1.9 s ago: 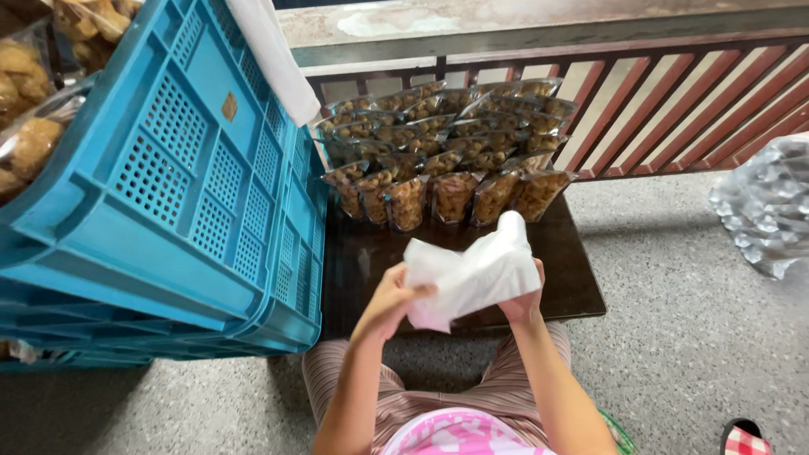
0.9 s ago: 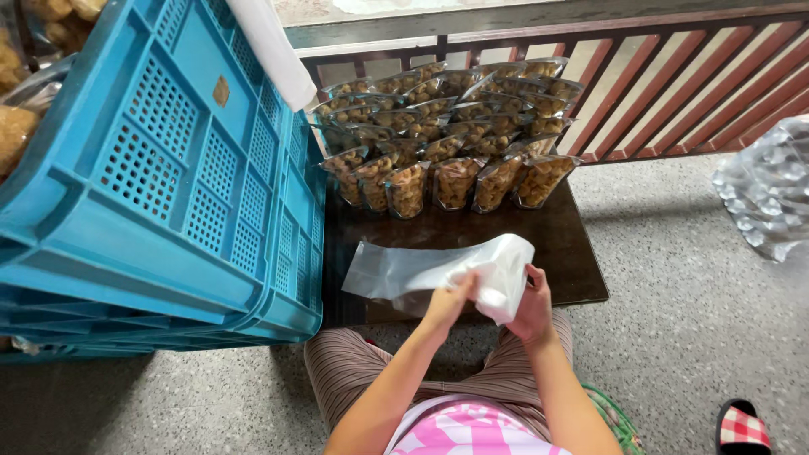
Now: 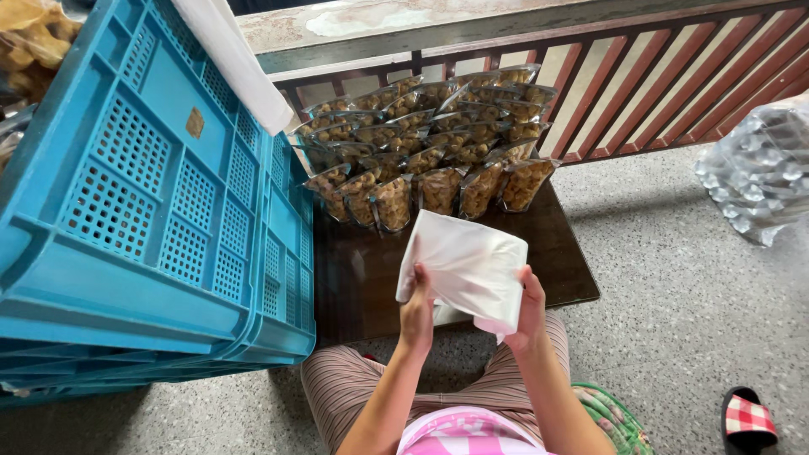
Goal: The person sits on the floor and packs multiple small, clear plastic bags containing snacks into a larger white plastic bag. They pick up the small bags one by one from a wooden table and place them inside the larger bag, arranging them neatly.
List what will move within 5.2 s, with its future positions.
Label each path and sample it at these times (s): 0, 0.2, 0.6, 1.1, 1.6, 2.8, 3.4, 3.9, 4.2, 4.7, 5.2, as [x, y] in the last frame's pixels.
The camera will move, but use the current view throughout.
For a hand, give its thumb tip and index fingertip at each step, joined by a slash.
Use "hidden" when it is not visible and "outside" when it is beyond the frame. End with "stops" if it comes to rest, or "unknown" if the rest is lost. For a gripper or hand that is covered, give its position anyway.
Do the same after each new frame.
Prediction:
roll of white plastic bags: [508, 286] [515, 275] [516, 281] [500, 283] [509, 296] [567, 267] [279, 129] [221, 105] [416, 170] [447, 25] [413, 20]
large translucent white plastic bag: [449, 259] [432, 254] [408, 275] [436, 295] [437, 303] [428, 297] [410, 325] [392, 347] [403, 337] [416, 279] [425, 246]
left hand: [423, 266]/[416, 239] [391, 266]/[390, 245] [338, 261]/[359, 244] [441, 274]/[465, 262] [419, 308]/[406, 328] [409, 273]/[412, 279] [365, 288]/[381, 295] [347, 318]/[369, 326] [360, 303]/[381, 320] [365, 236]/[388, 258] [386, 218]/[404, 239]
right hand: [528, 265]/[490, 253] [539, 268]/[494, 256] [541, 278]/[501, 265] [529, 263]/[499, 257] [508, 267]/[501, 261] [575, 239]/[565, 237] [191, 84]/[178, 68] [252, 150]/[239, 89] [427, 155]/[430, 149] [458, 28]/[466, 27] [431, 2]/[431, 7]

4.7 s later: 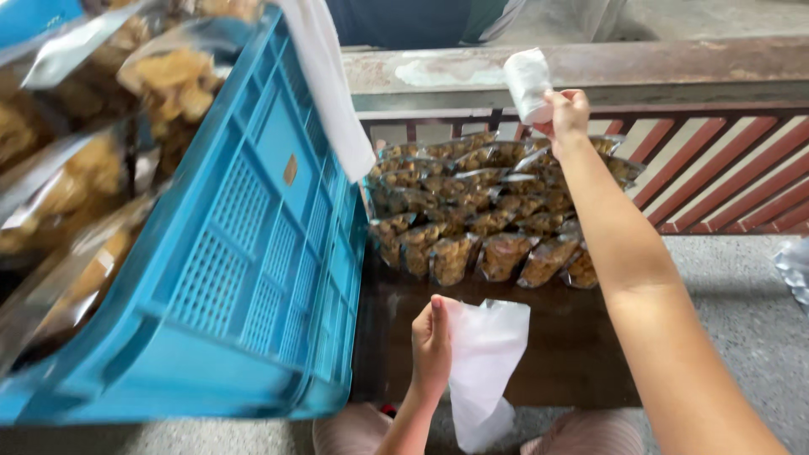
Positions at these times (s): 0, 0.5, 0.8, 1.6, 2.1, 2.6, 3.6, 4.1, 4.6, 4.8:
roll of white plastic bags: [530, 86] [491, 73] [495, 74] [495, 74] [495, 74] [495, 74] hidden hidden hidden hidden
large translucent white plastic bag: [485, 360] [490, 317] [481, 320] [518, 356] [567, 386] [515, 361] [495, 349] [488, 375] [487, 345] [498, 357]
left hand: [437, 304]/[455, 329] [451, 279]/[466, 304] [441, 276]/[452, 306] [484, 349]/[475, 345] [447, 356]/[456, 345] [498, 371]/[500, 376] [381, 331]/[423, 327] [481, 403]/[482, 384] [419, 346]/[413, 324] [389, 322]/[395, 320]
right hand: [548, 95]/[556, 95] [518, 62]/[515, 66] [554, 73]/[543, 85] [571, 363]/[565, 356] [654, 368]/[636, 356] [584, 393]/[598, 386] [635, 365]/[606, 362] [537, 408]/[525, 375] [588, 367]/[588, 355] [613, 356]/[602, 345]

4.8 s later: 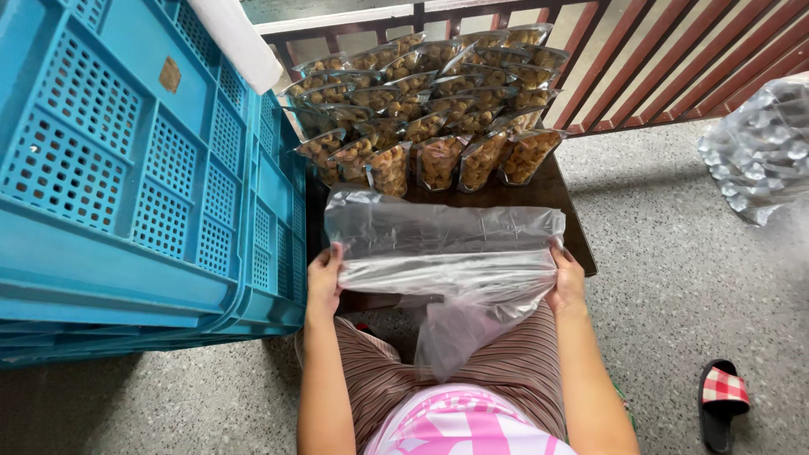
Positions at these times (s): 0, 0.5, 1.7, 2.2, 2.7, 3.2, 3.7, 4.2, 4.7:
large translucent white plastic bag: [449, 263] [469, 253] [474, 242] [478, 238] [470, 237] [479, 232] [483, 236] [509, 255] [471, 243]
left hand: [337, 245]/[347, 245] [443, 289]/[420, 265] [378, 286]/[366, 260] [394, 289]/[368, 250] [349, 262]/[355, 268] [379, 252]/[385, 261] [382, 253]/[377, 276] [389, 292]/[369, 261] [343, 254]/[351, 245]
right hand: [555, 245]/[546, 238] [547, 284]/[490, 269] [574, 280]/[559, 269] [553, 283]/[556, 265] [624, 274]/[637, 275] [564, 261]/[582, 245] [550, 276]/[564, 266] [672, 292]/[670, 288] [578, 275]/[574, 274]

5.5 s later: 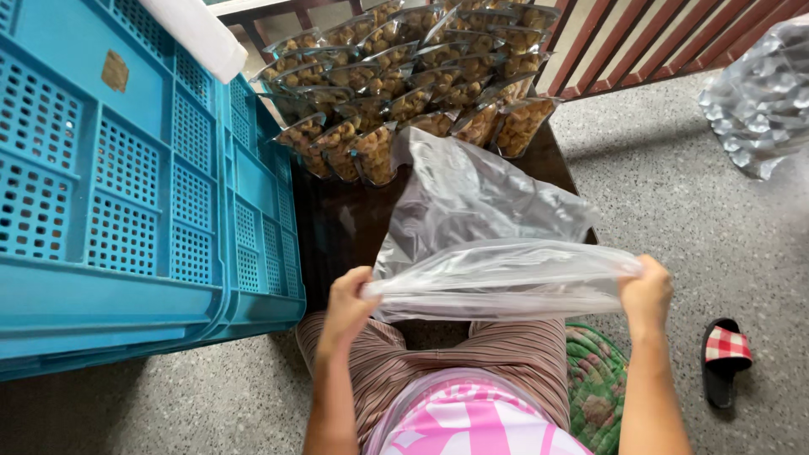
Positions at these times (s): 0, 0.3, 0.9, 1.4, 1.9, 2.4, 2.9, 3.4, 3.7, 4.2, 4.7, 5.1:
large translucent white plastic bag: [487, 246] [520, 258] [525, 239] [497, 252] [525, 263] [518, 266] [482, 276] [449, 259] [458, 248] [448, 245] [450, 253] [453, 256]
left hand: [377, 287]/[368, 288] [388, 290]/[394, 282] [417, 298]/[416, 295] [315, 254]/[360, 244] [370, 272]/[394, 269] [389, 310]/[389, 291] [366, 299]/[373, 263] [316, 261]/[322, 251] [358, 264]/[343, 230] [324, 242]/[333, 232] [314, 246]/[322, 228] [351, 265]/[340, 227]
right hand: [615, 276]/[620, 261] [664, 263]/[646, 256] [664, 258]/[662, 239] [624, 274]/[616, 254] [694, 249]/[672, 232] [644, 242]/[639, 242] [596, 253]/[595, 250] [559, 243]/[547, 215] [563, 209]/[559, 205] [563, 228]/[553, 207] [583, 222]/[575, 197] [567, 228]/[560, 223]

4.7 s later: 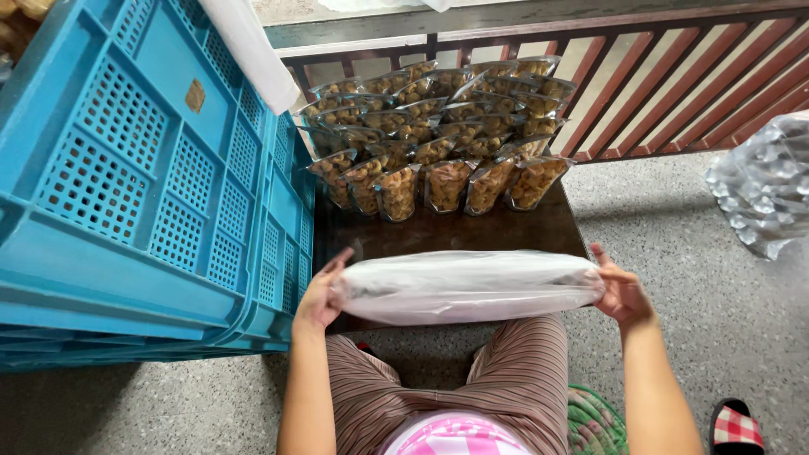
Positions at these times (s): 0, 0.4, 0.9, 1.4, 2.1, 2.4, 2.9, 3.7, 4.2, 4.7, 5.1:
large translucent white plastic bag: [468, 287] [470, 292] [462, 299] [458, 290] [449, 278] [442, 276] [448, 272] [455, 264] [460, 259] [463, 269] [459, 273]
left hand: [341, 265]/[350, 250] [376, 287]/[367, 250] [339, 272]/[344, 266] [369, 295]/[374, 273] [373, 274]/[373, 252] [410, 277]/[414, 271] [427, 272]/[426, 247] [368, 263]/[360, 252] [359, 248]/[371, 251] [375, 251]/[382, 254] [362, 259]/[357, 246]
right hand: [597, 272]/[589, 249] [580, 278]/[572, 272] [585, 281]/[579, 277] [540, 302]/[541, 272] [519, 290]/[526, 266] [492, 281]/[495, 268] [482, 276]/[481, 262] [538, 261]/[534, 259] [543, 271]/[538, 268] [544, 271]/[539, 271] [568, 257]/[569, 248]

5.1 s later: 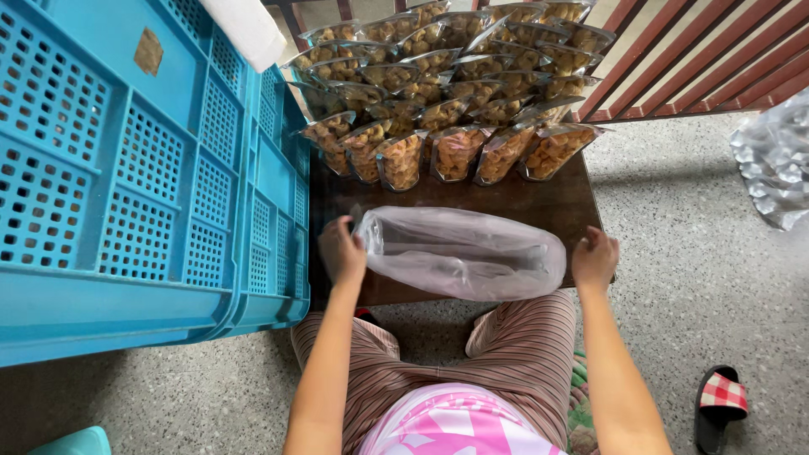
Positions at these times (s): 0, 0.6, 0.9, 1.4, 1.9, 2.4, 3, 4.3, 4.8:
large translucent white plastic bag: [460, 253] [454, 257] [449, 257] [445, 244] [453, 245] [454, 247] [451, 253] stops
left hand: [354, 237]/[348, 222] [411, 279]/[426, 232] [424, 281]/[423, 235] [437, 234]/[435, 207] [409, 252]/[394, 215] [410, 239]/[399, 209] [383, 257]/[385, 249] [417, 269]/[413, 245] [451, 278]/[450, 220]
right hand: [581, 238]/[583, 228] [479, 287]/[478, 227] [476, 288]/[462, 230] [461, 291]/[449, 230] [476, 255]/[496, 214] [429, 263]/[419, 231] [426, 272]/[393, 241] [476, 285]/[482, 231] [482, 287]/[485, 224]

